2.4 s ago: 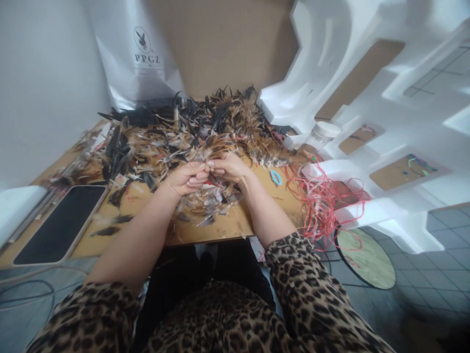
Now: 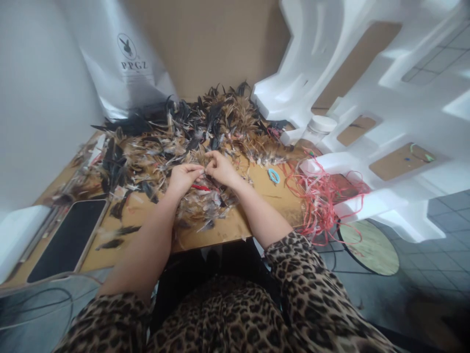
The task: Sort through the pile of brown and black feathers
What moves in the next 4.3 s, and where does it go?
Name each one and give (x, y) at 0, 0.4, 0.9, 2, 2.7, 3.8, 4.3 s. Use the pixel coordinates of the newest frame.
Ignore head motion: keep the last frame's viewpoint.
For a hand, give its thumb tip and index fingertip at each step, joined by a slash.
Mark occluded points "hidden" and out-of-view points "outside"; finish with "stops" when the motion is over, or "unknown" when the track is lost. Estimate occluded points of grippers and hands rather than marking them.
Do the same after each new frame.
right hand: (207, 169)/(204, 157) (207, 171)/(201, 162) (209, 171)/(203, 169) (211, 170)/(207, 171) (209, 171)/(208, 173) stops

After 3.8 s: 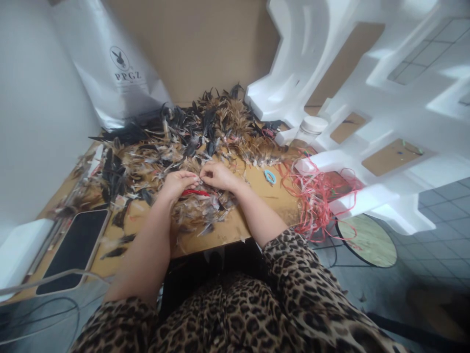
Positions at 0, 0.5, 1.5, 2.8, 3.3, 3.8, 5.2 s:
bunch of brown feathers: (196, 172) (196, 171) (197, 171) (197, 169) (195, 164) (198, 159) (197, 160)
right hand: (204, 178)/(202, 180) (204, 179)/(202, 180) (203, 180)/(201, 181) (202, 172)/(201, 172) (198, 168)/(201, 166) (200, 168)/(201, 171) (196, 166)/(201, 171)

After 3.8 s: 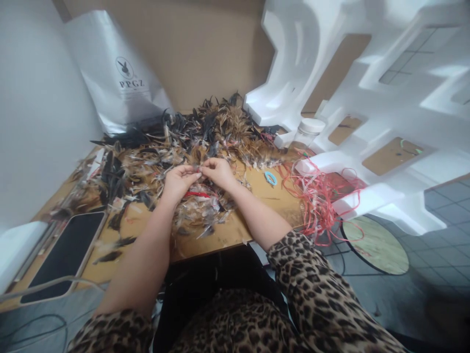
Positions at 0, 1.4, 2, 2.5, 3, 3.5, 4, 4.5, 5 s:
bunch of brown feathers: (198, 160) (196, 160) (198, 160) (200, 162) (200, 162) (196, 162) (196, 158) (239, 146) (249, 154)
left hand: (202, 175)/(197, 172) (197, 170)/(192, 172) (199, 169)/(196, 170) (199, 167)/(195, 173) (202, 173)/(198, 170) (200, 172)/(195, 169) (201, 172)/(196, 163) (190, 167)/(188, 163) (182, 165)/(180, 161)
right hand: (200, 169)/(201, 172) (196, 165)/(200, 172) (199, 167)/(206, 174) (199, 166)/(205, 175) (201, 166)/(206, 176) (200, 167)/(205, 173) (199, 166)/(204, 171) (245, 152)/(247, 159) (255, 162)/(254, 166)

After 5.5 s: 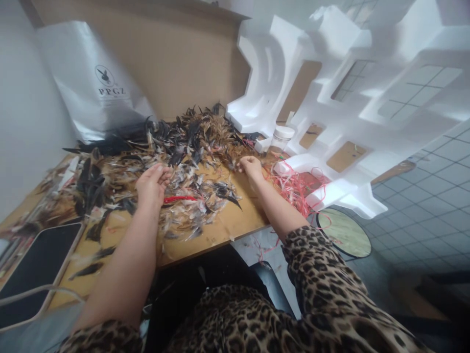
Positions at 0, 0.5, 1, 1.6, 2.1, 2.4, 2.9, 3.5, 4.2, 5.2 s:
left hand: (164, 168)/(162, 165) (161, 168)/(160, 165) (146, 167)/(145, 165) (148, 166)/(147, 165) (149, 167)/(149, 165) (150, 167)/(150, 165) (156, 168)/(156, 166) (150, 166)/(150, 165) (159, 165)/(161, 165) (177, 177)/(177, 178)
right hand: (240, 161)/(238, 163) (237, 149)/(237, 149) (235, 149)/(237, 146) (230, 143)/(230, 138) (228, 144)/(226, 140) (185, 176)/(175, 173) (184, 177)/(177, 176) (184, 163)/(178, 158) (187, 159)/(184, 157) (181, 159)/(179, 159)

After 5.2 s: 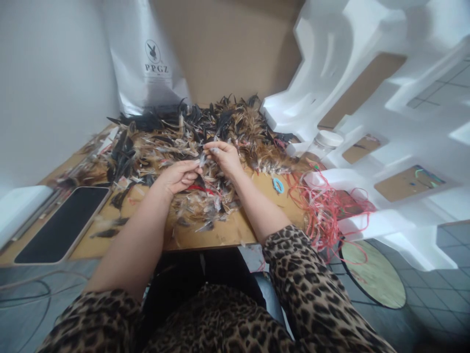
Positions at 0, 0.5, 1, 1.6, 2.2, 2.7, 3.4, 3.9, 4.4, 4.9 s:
small gray fluffy feather: (203, 159) (202, 160) (197, 154) (202, 159) (196, 153) (198, 156) (203, 154) (199, 154) (196, 152) (178, 142)
left hand: (201, 164)/(200, 166) (204, 168)/(203, 167) (199, 160)/(198, 158) (206, 164)/(203, 163) (202, 161)/(198, 155) (204, 165)/(196, 156) (203, 163)/(200, 155) (203, 163)/(202, 163) (198, 159)/(197, 160) (184, 150)/(183, 151)
right hand: (208, 147)/(206, 146) (208, 148)/(202, 148) (213, 149)/(203, 145) (203, 156)/(199, 153) (206, 147)/(206, 151) (201, 157)/(203, 160) (202, 156)/(206, 158) (200, 154)/(204, 156) (200, 154)/(202, 156) (202, 184)/(206, 183)

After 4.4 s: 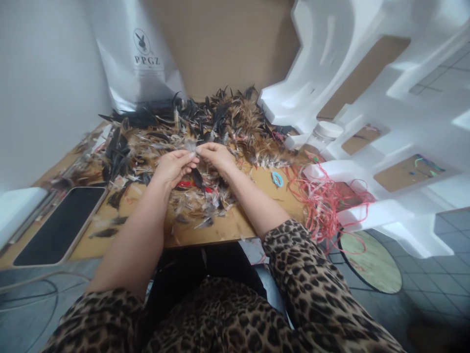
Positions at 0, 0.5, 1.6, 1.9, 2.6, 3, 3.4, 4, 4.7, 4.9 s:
small gray fluffy feather: (192, 148) (173, 139) (178, 145) (179, 143) (185, 144) (191, 147) (194, 147) (192, 147) (183, 143) (184, 144)
black feather: (197, 177) (192, 175) (200, 143) (203, 133) stops
left hand: (195, 155)/(193, 156) (180, 147)/(178, 148) (183, 150)/(182, 151) (186, 151)/(184, 151) (191, 152)/(190, 153) (195, 154)/(194, 155) (197, 156)/(196, 157) (196, 155)/(196, 157) (190, 150)/(188, 152) (189, 150)/(188, 152)
right hand: (196, 150)/(198, 152) (200, 181)/(204, 180) (201, 159)/(201, 157) (207, 145)/(205, 148) (202, 152)/(200, 152) (196, 158)/(200, 163) (201, 150)/(203, 153) (200, 152)/(200, 152) (202, 164)/(200, 165) (206, 155)/(205, 156)

